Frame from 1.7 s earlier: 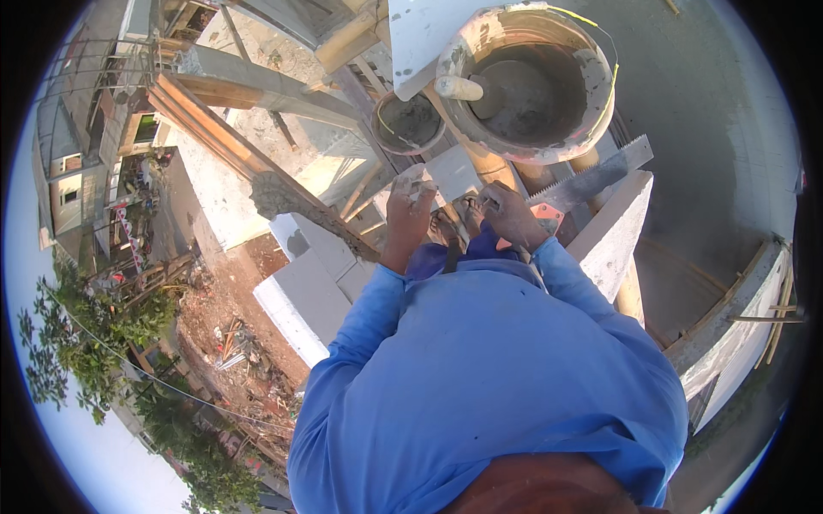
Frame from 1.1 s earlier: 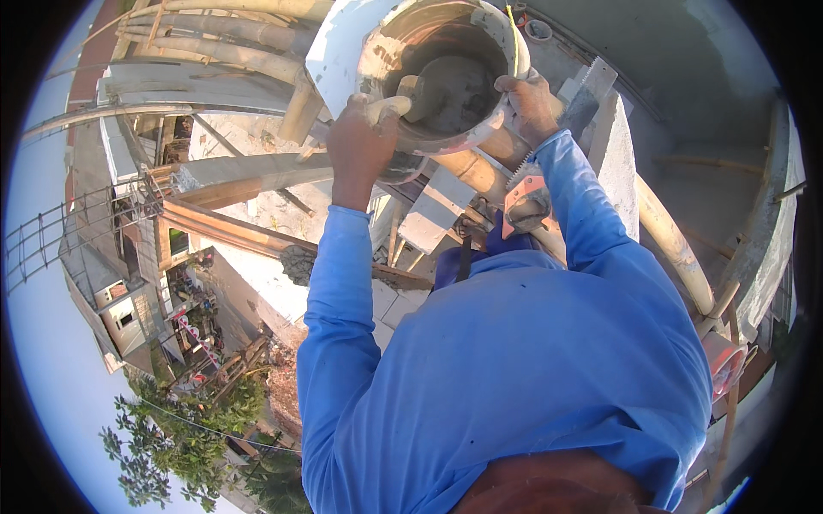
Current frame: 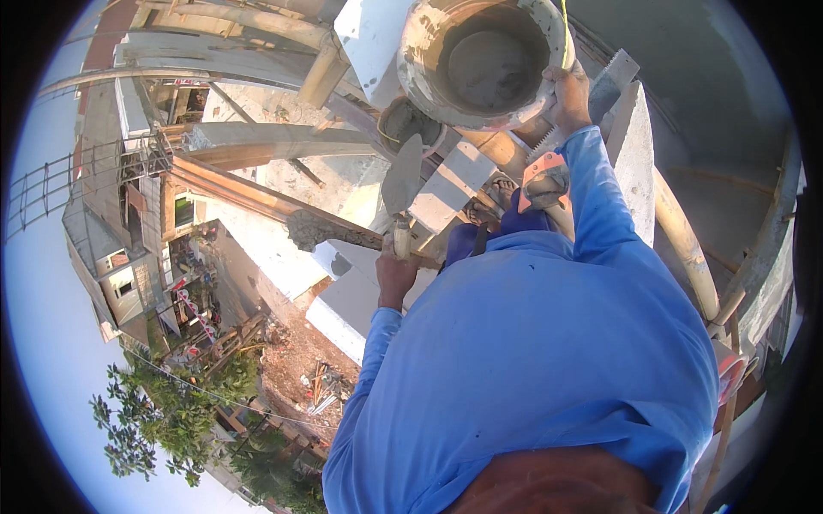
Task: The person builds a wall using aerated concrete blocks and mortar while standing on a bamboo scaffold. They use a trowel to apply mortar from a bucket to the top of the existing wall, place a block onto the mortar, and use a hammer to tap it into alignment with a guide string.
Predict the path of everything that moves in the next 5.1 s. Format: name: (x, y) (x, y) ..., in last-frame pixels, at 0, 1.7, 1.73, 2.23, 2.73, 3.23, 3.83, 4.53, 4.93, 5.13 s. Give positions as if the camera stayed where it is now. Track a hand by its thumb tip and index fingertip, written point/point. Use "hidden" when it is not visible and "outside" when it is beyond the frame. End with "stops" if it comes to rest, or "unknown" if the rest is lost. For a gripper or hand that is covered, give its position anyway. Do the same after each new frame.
large mortar bucket with yellow handle: (485, 62) (472, 86) (473, 84) (472, 83) (472, 91) (468, 92) (483, 85) (486, 93) (485, 94) (497, 97)
wooden-handled trowel: (403, 190) (439, 57) (452, 65) (454, 97) (443, 72) (434, 63) (478, 82) (454, 92) (451, 87) (480, 79)
left hand: (412, 249)/(398, 233) (424, 93)/(429, 75) (427, 101)/(433, 83) (427, 110)/(433, 97) (410, 93)/(414, 80) (420, 92)/(420, 84) (451, 109)/(450, 98) (446, 128)/(439, 130) (448, 123)/(429, 119) (490, 100)/(472, 122)
right hand: (544, 70)/(546, 55) (528, 75)/(527, 55) (528, 77)/(527, 57) (533, 72)/(536, 54) (527, 84)/(534, 68) (517, 81)/(525, 62) (523, 78)/(530, 61) (527, 114)/(544, 102) stops

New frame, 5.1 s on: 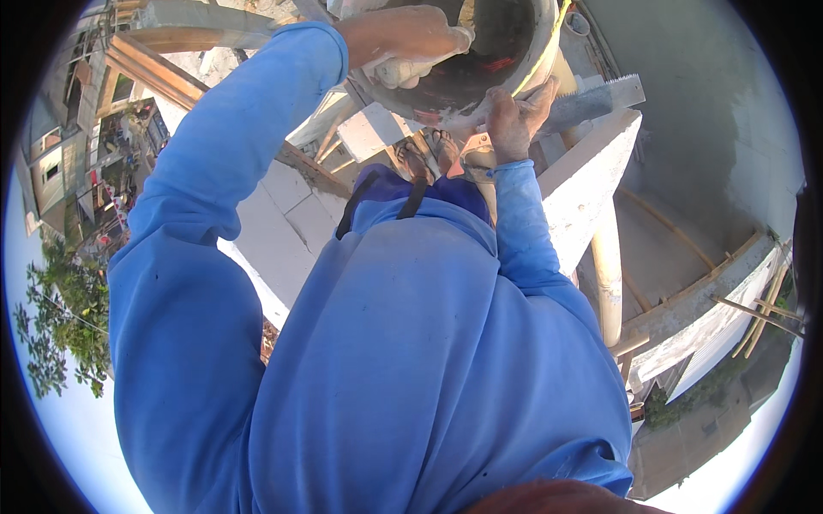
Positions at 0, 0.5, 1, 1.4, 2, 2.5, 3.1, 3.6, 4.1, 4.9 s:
large mortar bucket with yellow handle: (473, 54) (460, 45) (473, 39) (483, 31) (468, 37) (453, 46) (447, 47) (437, 38) (438, 40) (435, 24)
wooden-handled trowel: (463, 28) (440, 4) (473, 18) (483, 9) (445, 46) (433, 2) (419, 49) (417, 45) (417, 26) (413, 56)
left hand: (464, 54)/(430, 71) (407, 41)/(407, 31) (426, 47)/(426, 40) (440, 41)/(440, 30) (398, 46)/(401, 41) (404, 15)/(405, 8) (385, 50)/(386, 42) (381, 58)/(381, 51) (377, 29)/(387, 16) (385, 79)/(381, 67)
right hand: (494, 87)/(520, 82) (496, 78)/(523, 73) (507, 79)/(534, 78) (505, 74)/(529, 71) (501, 75)/(526, 74) (498, 80)/(523, 80) (487, 77)/(517, 81) (473, 76)/(500, 75) (473, 66)/(500, 57) (470, 68)/(493, 40)

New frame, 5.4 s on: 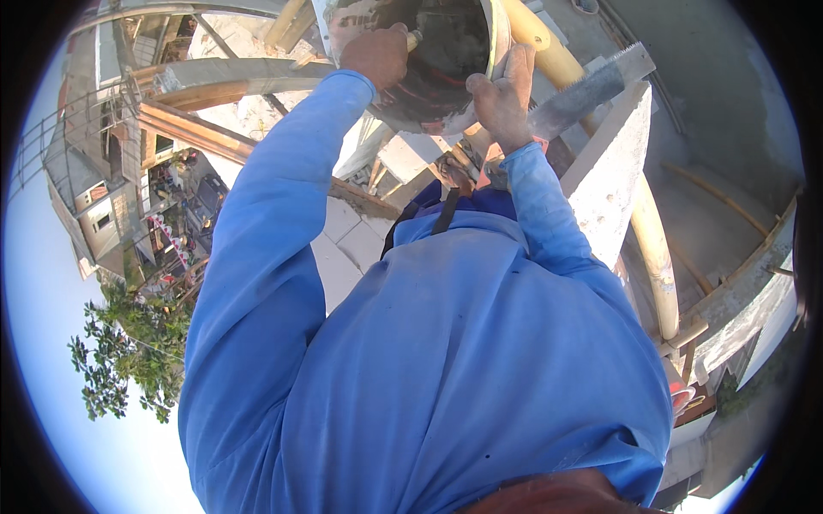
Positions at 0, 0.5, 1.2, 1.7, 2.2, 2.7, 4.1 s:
large mortar bucket with yellow handle: (431, 58) (430, 58) (417, 61) (420, 72) (412, 73) (431, 50) (443, 56)
wooden-handled trowel: (419, 36) (399, 18) (392, 59) (403, 73) (361, 77) (402, 38) (420, 6)
left hand: (395, 60)/(394, 49) (385, 48)/(382, 39) (361, 92)/(348, 82) (396, 143)/(377, 154) (360, 100)/(334, 93) (381, 80)/(367, 68) (402, 56)/(404, 44)
right hand: (478, 77)/(498, 64) (473, 79)/(489, 63) (466, 77)/(484, 65) (478, 75)/(488, 68) (462, 78)/(479, 64) (472, 74)/(496, 63) (490, 79)/(510, 66)

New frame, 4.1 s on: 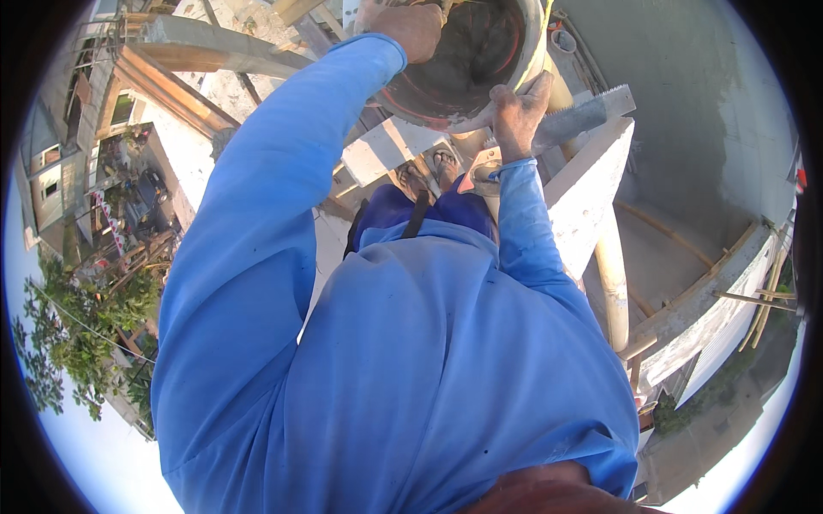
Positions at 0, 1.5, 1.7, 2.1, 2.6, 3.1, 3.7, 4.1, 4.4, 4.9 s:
large mortar bucket with yellow handle: (463, 58) (474, 49) (487, 44) (462, 60) (426, 65) (438, 56) (448, 59) (444, 53) (462, 52) (467, 19)
wooden-handled trowel: (450, 8) (415, 104) (331, 152) (407, 79) (320, 49) (405, 98) (348, 20) (396, 116) (398, 7) (417, 54)
left hand: (418, 50)/(422, 39) (384, 161)/(375, 139) (330, 206)/(324, 186) (368, 130)/(360, 125) (284, 87)/(271, 75) (354, 90)/(342, 80) (318, 81)/(307, 74) (364, 187)/(360, 164) (400, 103)/(379, 70) (366, 100)/(361, 74)
right hand: (502, 88)/(522, 81) (528, 74)/(549, 73) (537, 76)/(555, 72) (517, 74)/(536, 73) (491, 69)/(532, 54) (488, 69)/(515, 53) (523, 54)/(547, 46) (529, 47)/(536, 45) (536, 57)/(539, 55) (516, 57)/(529, 59)

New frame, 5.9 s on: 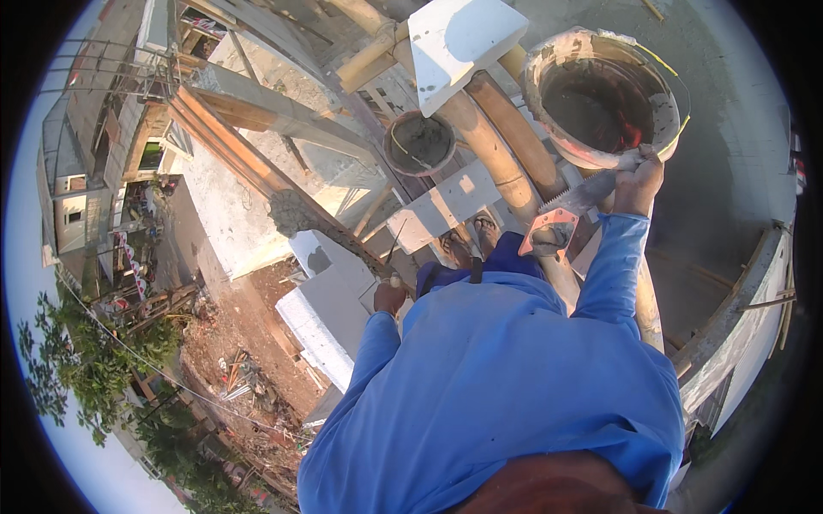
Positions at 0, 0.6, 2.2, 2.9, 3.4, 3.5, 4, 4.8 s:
large mortar bucket with yellow handle: (598, 100) outside outside stops
wooden-handled trowel: (393, 251) (400, 239) (452, 204) (541, 218) (585, 272) (584, 255) (411, 230) (383, 242)
wedge-shaped aerated concrete block: (589, 251) (589, 251) (589, 251) (638, 302) (659, 330) stops
left hand: (404, 288)/(394, 286) (411, 283)/(401, 283) (459, 259)/(451, 247) (524, 231)/(526, 209) (549, 283)/(558, 266) (547, 276)/(555, 259) (418, 280)/(404, 269) (408, 284)/(395, 281)
right hand: (640, 150)/(643, 149) (589, 3)/outside (639, 236)/(670, 241) (635, 298)/(669, 290) (657, 274)/(655, 270) (659, 265)/(658, 263) (600, 255)/(633, 245) (488, 159)/(507, 126)

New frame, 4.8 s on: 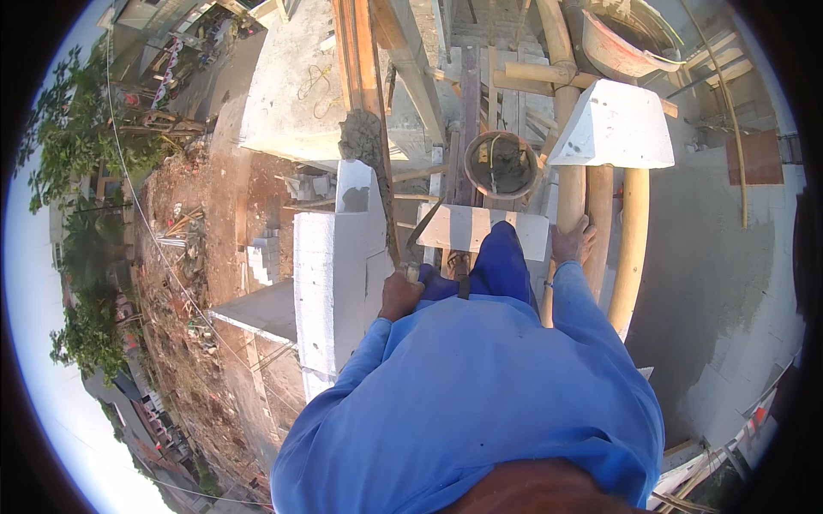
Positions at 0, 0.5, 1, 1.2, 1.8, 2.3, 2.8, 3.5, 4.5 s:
wooden-handled trowel: (422, 231) (410, 230) (422, 236) (417, 240) (355, 176) (353, 157) (374, 194) (421, 215) (502, 159)
left hand: (419, 282)/(407, 271) (421, 285)/(406, 271) (428, 293)/(412, 277) (426, 294)/(409, 278) (364, 188)/(377, 191) (366, 172)/(368, 180) (391, 207)/(390, 221) (434, 254)/(420, 254) (498, 158)/(496, 163)
right hand: (555, 227)/(588, 214) (554, 227)/(586, 214) (555, 226)/(587, 212) (555, 226)/(588, 213) (555, 228)/(589, 214) (556, 231)/(589, 218) (556, 228)/(588, 216) (575, 230)/(584, 220) (585, 223)/(588, 226)

